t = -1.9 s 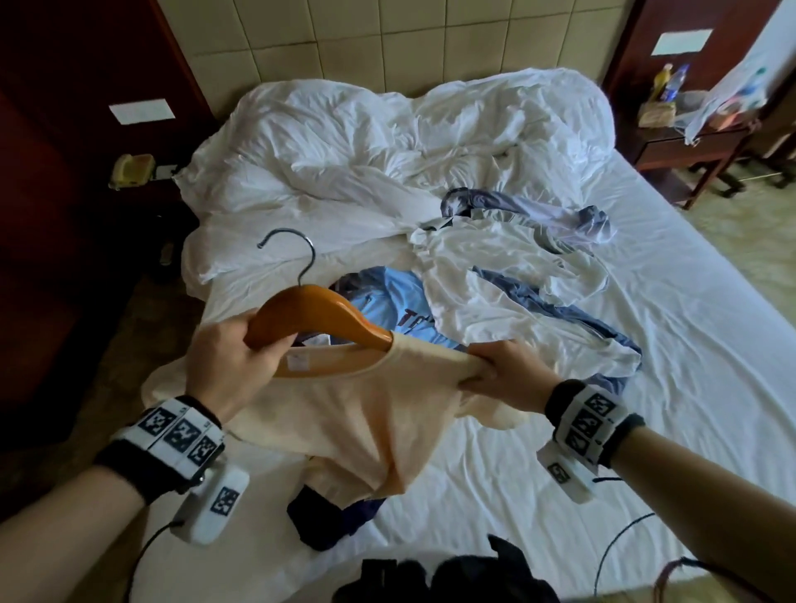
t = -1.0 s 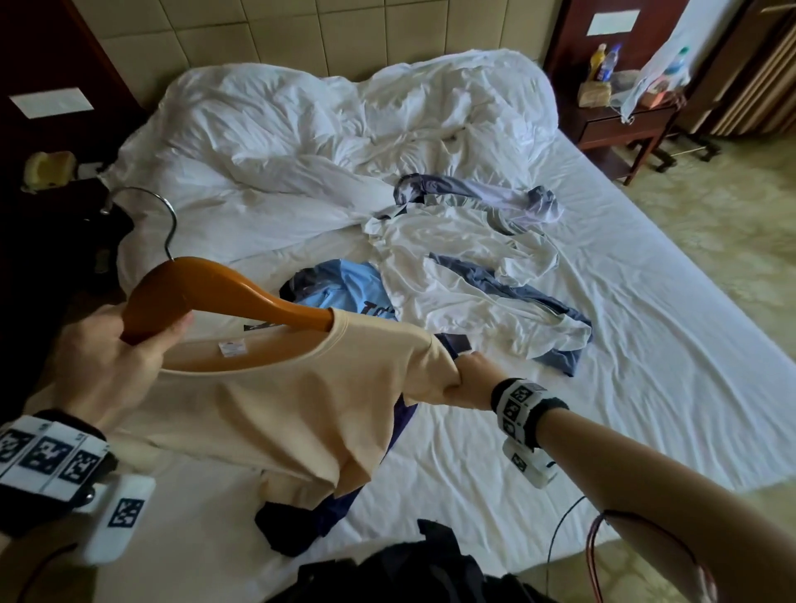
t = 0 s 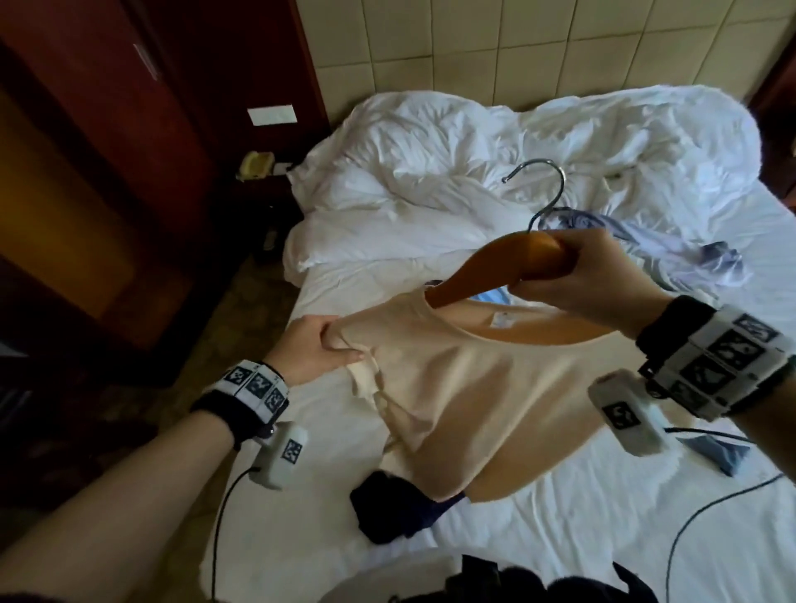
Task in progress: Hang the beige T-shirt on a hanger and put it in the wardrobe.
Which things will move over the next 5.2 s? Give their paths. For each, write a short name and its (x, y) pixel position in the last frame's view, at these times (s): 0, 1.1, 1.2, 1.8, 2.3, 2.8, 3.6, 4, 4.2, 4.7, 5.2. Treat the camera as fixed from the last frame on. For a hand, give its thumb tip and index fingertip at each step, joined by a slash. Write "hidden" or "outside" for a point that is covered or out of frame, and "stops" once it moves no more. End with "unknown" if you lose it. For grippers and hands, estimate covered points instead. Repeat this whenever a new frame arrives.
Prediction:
beige T-shirt: (485, 398) (497, 385) (486, 390) (450, 383) (427, 409) (455, 412) (437, 387) (421, 372) (418, 367) (425, 381) (0, 572)
wooden hanger: (522, 252) (513, 253) (504, 251) (437, 221) (371, 248) (426, 240) (373, 221) (365, 213) (366, 210) (291, 230) outside
left hand: (364, 358)/(353, 345) (425, 334)/(417, 279) (438, 323)/(424, 286) (383, 276)/(364, 262) (297, 324)/(298, 316) (337, 362)/(327, 337) (360, 263)/(325, 272) (359, 256)/(326, 269) (360, 253)/(327, 255) (295, 274)/(268, 286) outside
right hand: (519, 290)/(523, 273) (512, 288)/(525, 275) (503, 288)/(522, 277) (534, 317)/(536, 290) (490, 313)/(508, 309) (542, 303)/(567, 306) (518, 302)/(539, 295) (563, 340)/(570, 324) (575, 364)/(575, 342) (464, 311)/(485, 307) outside

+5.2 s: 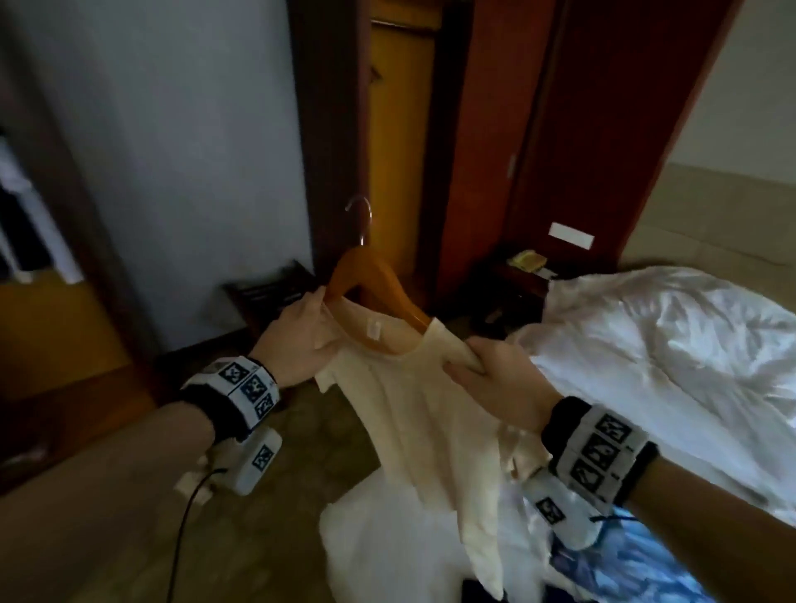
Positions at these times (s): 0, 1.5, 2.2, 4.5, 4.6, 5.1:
beige T-shirt: (423, 423) outside outside outside stops
wooden hanger: (363, 265) outside outside outside stops
left hand: (344, 340)/(325, 287) outside outside unknown
right hand: (445, 364)/(463, 380) outside outside unknown

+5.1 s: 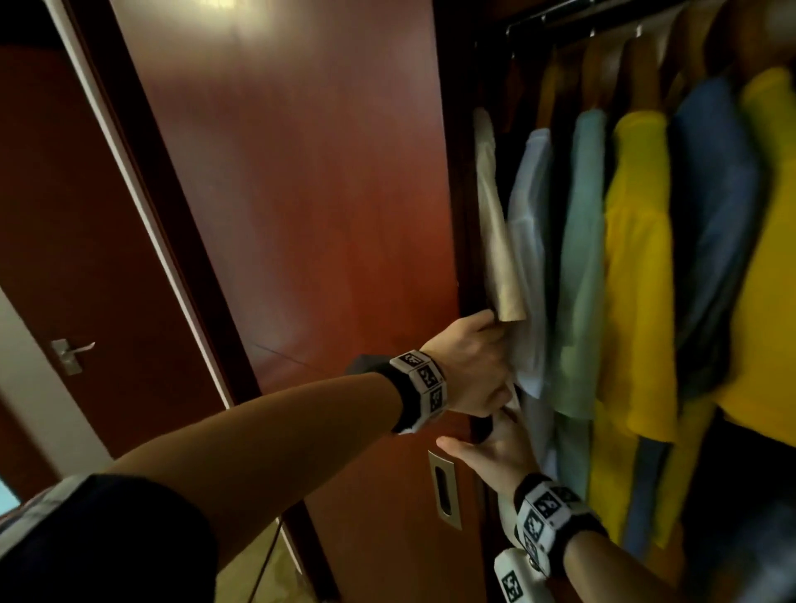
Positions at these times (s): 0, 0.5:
red-brown sliding wardrobe door: (330, 274) (406, 272)
left hand: (491, 385)/(465, 379) (634, 429)/(590, 422)
right hand: (438, 441)/(454, 413) (544, 492)/(554, 454)

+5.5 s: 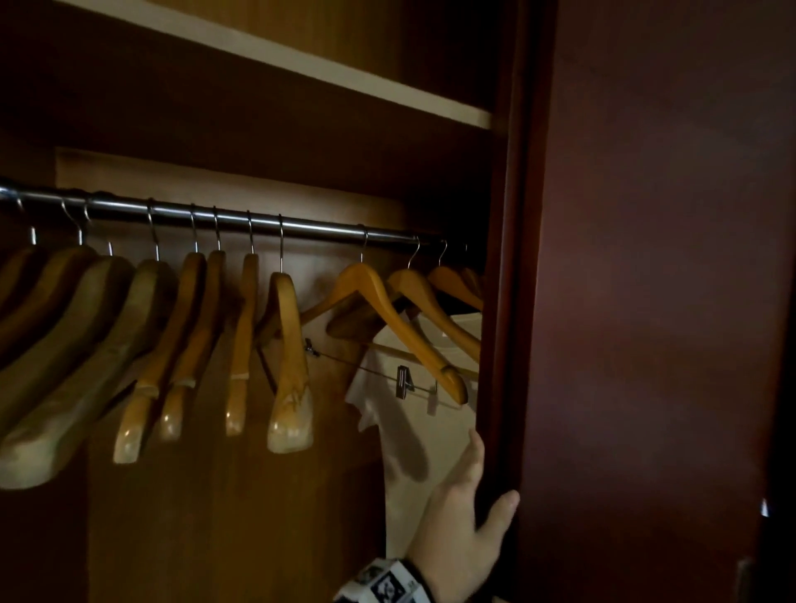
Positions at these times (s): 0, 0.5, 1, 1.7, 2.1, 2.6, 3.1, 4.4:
red-brown sliding wardrobe door: (647, 311) (591, 299) (636, 316) (603, 315) stops
wooden hanger with crossbar: (409, 283) (409, 283) (409, 283) (404, 282) (400, 281) (400, 268) (419, 268) hidden
left hand: (521, 490)/(474, 423) (539, 479)/(500, 421) (482, 453)/(490, 419) (461, 419)/(468, 378) (414, 426)/(406, 416) (388, 451)/(406, 408) (419, 414)/(413, 351) unknown

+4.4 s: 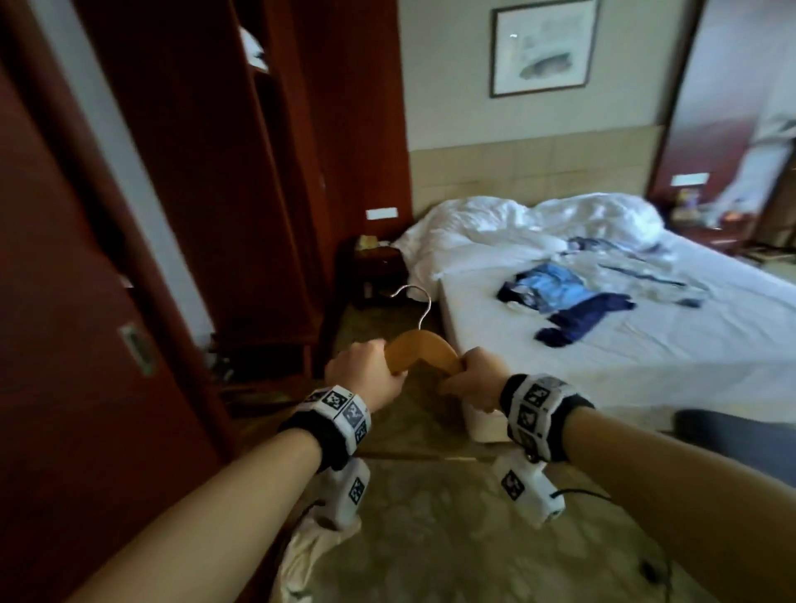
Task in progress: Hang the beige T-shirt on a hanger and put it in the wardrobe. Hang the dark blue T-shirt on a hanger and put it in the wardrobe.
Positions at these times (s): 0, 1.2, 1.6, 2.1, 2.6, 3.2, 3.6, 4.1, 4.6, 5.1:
dark blue T-shirt: (582, 318) (582, 318) (582, 318) (582, 318) (582, 318) (571, 331) (581, 304) (568, 263) (573, 208) (570, 200)
wooden hanger with crossbar: (420, 346) (670, 229) (661, 221) (655, 233) (618, 262) (593, 284) (590, 258) (612, 175) (631, 142) (627, 148)
left hand: (407, 368)/(391, 367) (638, 263)/(640, 261) (637, 250)/(637, 250) (634, 257)/(639, 252) (566, 302)/(560, 303) (564, 314)/(563, 316) (580, 267)/(581, 271) (583, 205)/(579, 204) (589, 143)/(591, 145) (588, 126)/(594, 128)
right hand: (433, 385)/(449, 383) (672, 274)/(685, 272) (664, 256)/(671, 256) (641, 237)/(638, 254) (609, 279)/(612, 278) (587, 297)/(590, 298) (586, 271)/(580, 276) (599, 197)/(602, 194) (610, 161)/(615, 159) (612, 170)/(614, 167)

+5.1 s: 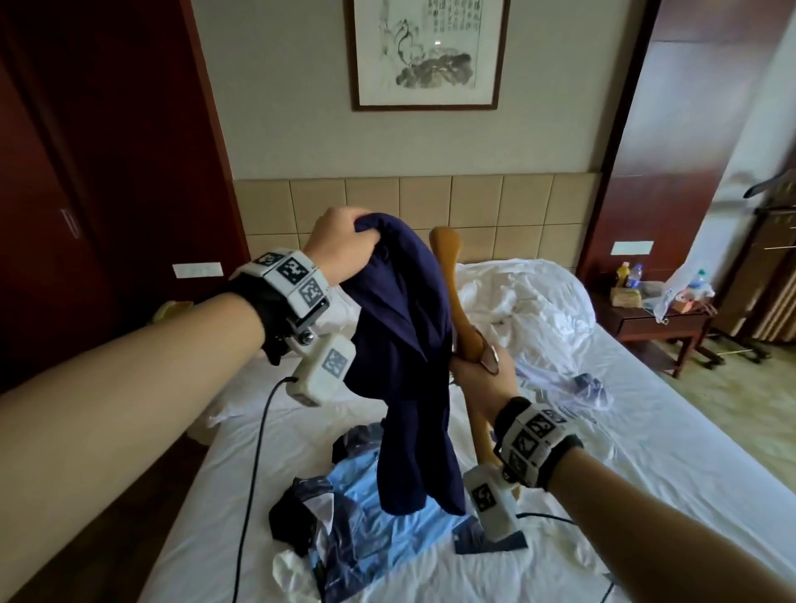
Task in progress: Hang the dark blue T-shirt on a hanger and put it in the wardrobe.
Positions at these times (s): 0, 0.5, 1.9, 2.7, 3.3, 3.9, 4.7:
dark blue T-shirt: (404, 361) (421, 400) (384, 399) (416, 437) (425, 433) (409, 389) (408, 400)
wooden hanger with crossbar: (470, 344) (489, 259) (479, 304) (453, 266) (475, 331) (506, 238) (542, 208)
left hand: (369, 234)/(380, 245) (348, 300)/(357, 271) (306, 255)/(317, 255) (437, 335)/(430, 282) (429, 276)/(427, 284) (402, 315)/(383, 317) (331, 372)/(325, 369)
right hand: (455, 363)/(457, 359) (469, 283)/(468, 277) (464, 331)/(462, 325) (441, 294)/(453, 279) (458, 363)/(430, 338) (484, 268)/(484, 255) (520, 230)/(522, 220)

